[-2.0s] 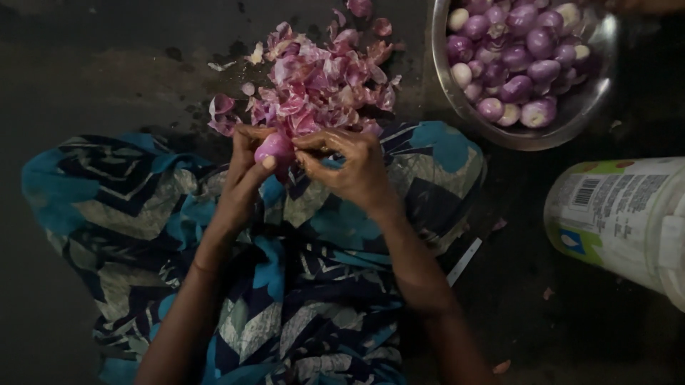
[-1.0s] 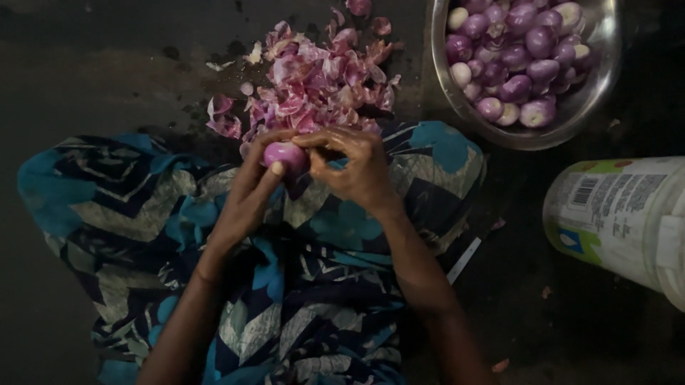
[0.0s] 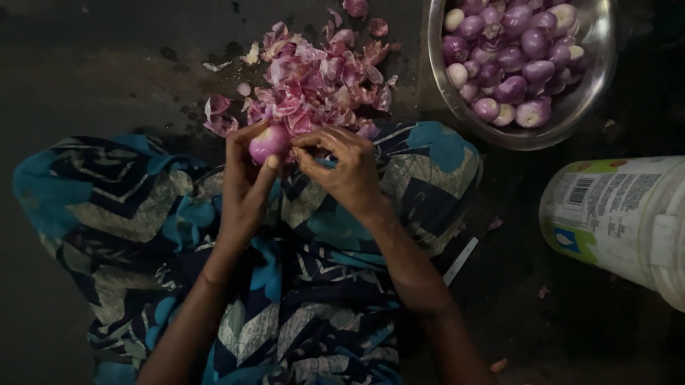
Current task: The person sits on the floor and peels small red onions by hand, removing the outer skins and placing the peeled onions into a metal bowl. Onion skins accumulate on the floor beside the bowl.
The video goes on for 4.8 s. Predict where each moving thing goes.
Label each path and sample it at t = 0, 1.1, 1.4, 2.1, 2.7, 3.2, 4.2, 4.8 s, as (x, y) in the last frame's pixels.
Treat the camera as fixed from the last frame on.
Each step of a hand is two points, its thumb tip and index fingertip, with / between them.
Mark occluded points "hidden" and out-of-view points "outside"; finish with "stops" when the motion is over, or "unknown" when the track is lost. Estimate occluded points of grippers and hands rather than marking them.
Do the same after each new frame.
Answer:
purple onion: (270, 144) (259, 142) (269, 142) (268, 146) (248, 155) (244, 156) hidden hidden
left hand: (276, 155)/(265, 125) (231, 141)/(272, 113) (257, 142)/(267, 111) (265, 153)/(267, 138) (260, 162)/(234, 143) (219, 158)/(255, 141) (200, 158)/(203, 139) (157, 165)/(148, 150)
right hand: (298, 151)/(299, 140) (279, 169)/(285, 131) (283, 164)/(284, 128) (304, 139)/(301, 127) (277, 165)/(278, 151) (348, 126)/(350, 111) (509, 17)/outside outside

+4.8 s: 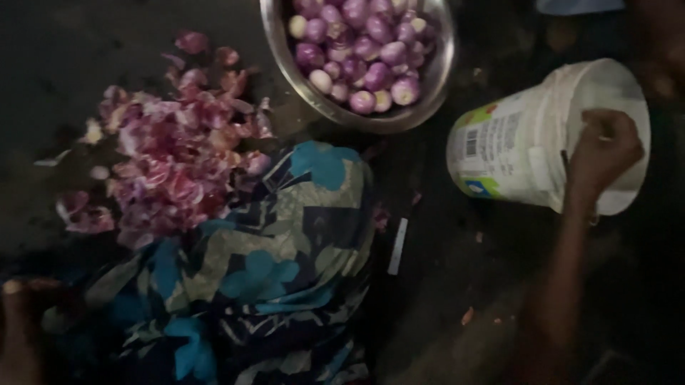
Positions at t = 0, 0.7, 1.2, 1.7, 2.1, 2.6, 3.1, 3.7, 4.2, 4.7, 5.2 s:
small pale pink onion: hidden hidden hidden (211, 148) (144, 197) (146, 205) (158, 207) (141, 210) (151, 216) (139, 220) (157, 219)
right hand: (580, 118)/(578, 104) (526, 144)/(519, 140) (574, 164)/(577, 150) (228, 171)/(224, 126) (186, 171)/(171, 142) (175, 205)/(165, 185) (188, 200)/(183, 189) (174, 207)/(161, 185) (179, 208)/(167, 191) (176, 211)/(166, 196) (189, 192)/(187, 179)

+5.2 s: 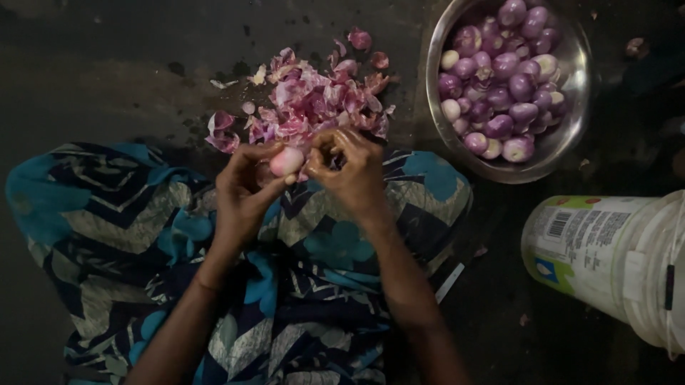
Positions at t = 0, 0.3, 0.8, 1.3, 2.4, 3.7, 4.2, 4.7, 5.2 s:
small pale pink onion: (287, 161) (275, 158) (248, 149) (279, 156) (285, 163) (273, 157) (279, 157) (282, 164) (287, 165)
left hand: (292, 175)/(280, 147) (282, 162)/(275, 136) (237, 153)/(249, 124) (267, 157)/(269, 141) (273, 161)/(273, 152) (265, 161)/(265, 142) (283, 172)/(269, 140) (289, 180)/(276, 151) (285, 176)/(272, 130)
right hand: (311, 153)/(316, 142) (306, 165)/(308, 155) (351, 134)/(355, 122) (280, 173)/(286, 139) (293, 167)/(289, 143) (289, 172)/(294, 146) (305, 163)/(304, 149) (307, 168)/(310, 155) (297, 181)/(292, 148)

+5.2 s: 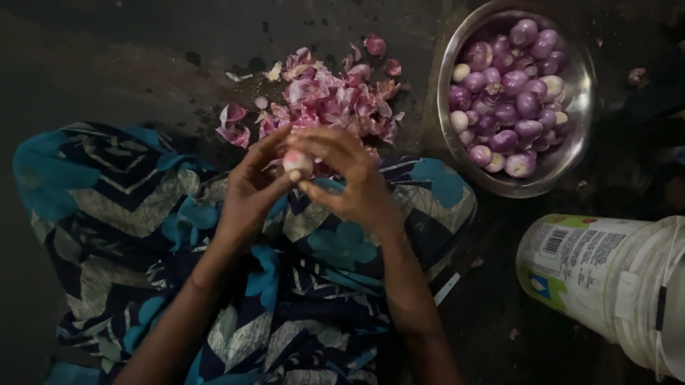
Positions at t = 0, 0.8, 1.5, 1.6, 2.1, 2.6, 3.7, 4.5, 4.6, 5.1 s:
small pale pink onion: (298, 163) (295, 158) (297, 163) (301, 166) (296, 165) (292, 165) (289, 161) (306, 139) (297, 155) (280, 168)
left hand: (295, 172)/(285, 127) (294, 174)/(290, 139) (294, 172)/(298, 151) (292, 173)/(299, 155) (290, 173)/(294, 153) (287, 171)/(294, 155) (294, 176)/(277, 145) (294, 154)/(307, 123) (303, 165)/(307, 132) (270, 174)/(288, 143)
right hand: (306, 179)/(305, 146) (309, 172)/(314, 149) (315, 165)/(316, 150) (317, 164)/(317, 151) (308, 173)/(307, 150) (308, 172)/(306, 149) (311, 171)/(316, 164) (334, 146)/(339, 141) (324, 160)/(331, 157) (359, 145)/(365, 138)

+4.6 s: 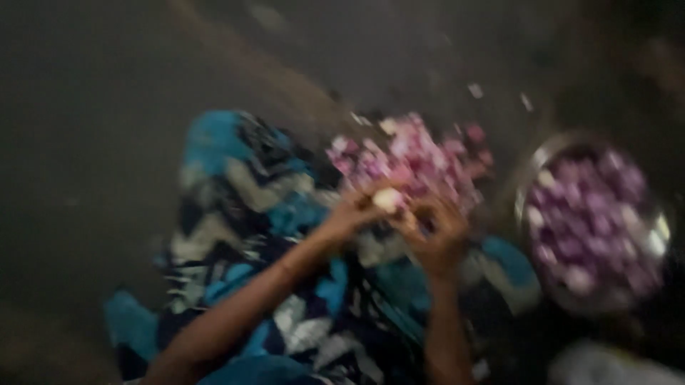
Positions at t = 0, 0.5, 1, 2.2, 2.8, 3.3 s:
small pale pink onion: (389, 200) (369, 205) (374, 199) (375, 205) (370, 201) (358, 195)
left hand: (390, 209)/(401, 185) (369, 207)/(386, 188) (366, 195)/(387, 183) (378, 211)/(388, 191) (370, 196)/(384, 180) (352, 191)/(357, 186)
right hand: (411, 213)/(418, 212) (450, 211)/(459, 207) (385, 214)/(403, 189) (408, 215)/(406, 192) (415, 208)/(421, 204) (366, 217)/(384, 187)

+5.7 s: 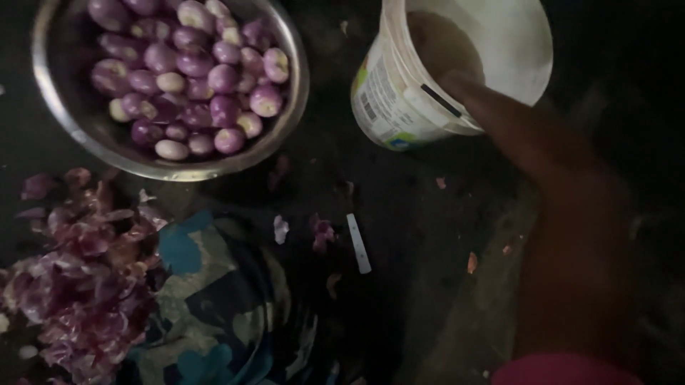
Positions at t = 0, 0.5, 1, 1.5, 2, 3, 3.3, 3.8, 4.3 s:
purple onion: hidden hidden hidden (116, 212) (46, 319) (38, 356) (28, 373) (59, 358) (58, 360)
right hand: (403, 60)/(391, 32) (443, 80)/(435, 47) (481, 27)/outside (126, 190)/(98, 187) (92, 308)/(12, 280) (69, 339)/(25, 320) (66, 354)/(26, 338) (79, 351)/(40, 329) (63, 356)/(45, 338)

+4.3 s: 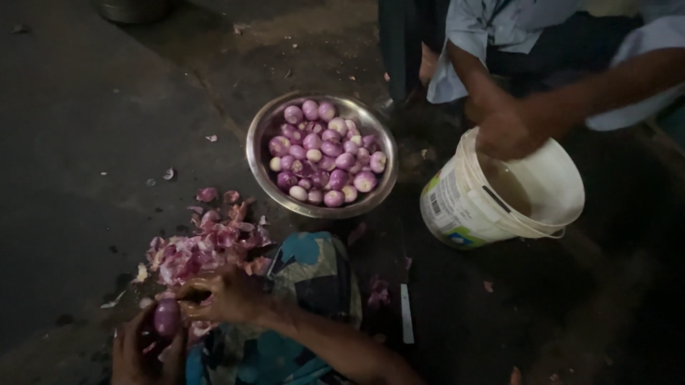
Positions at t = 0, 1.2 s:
right hand: (177, 313)/(173, 294) (207, 283)/(200, 277)

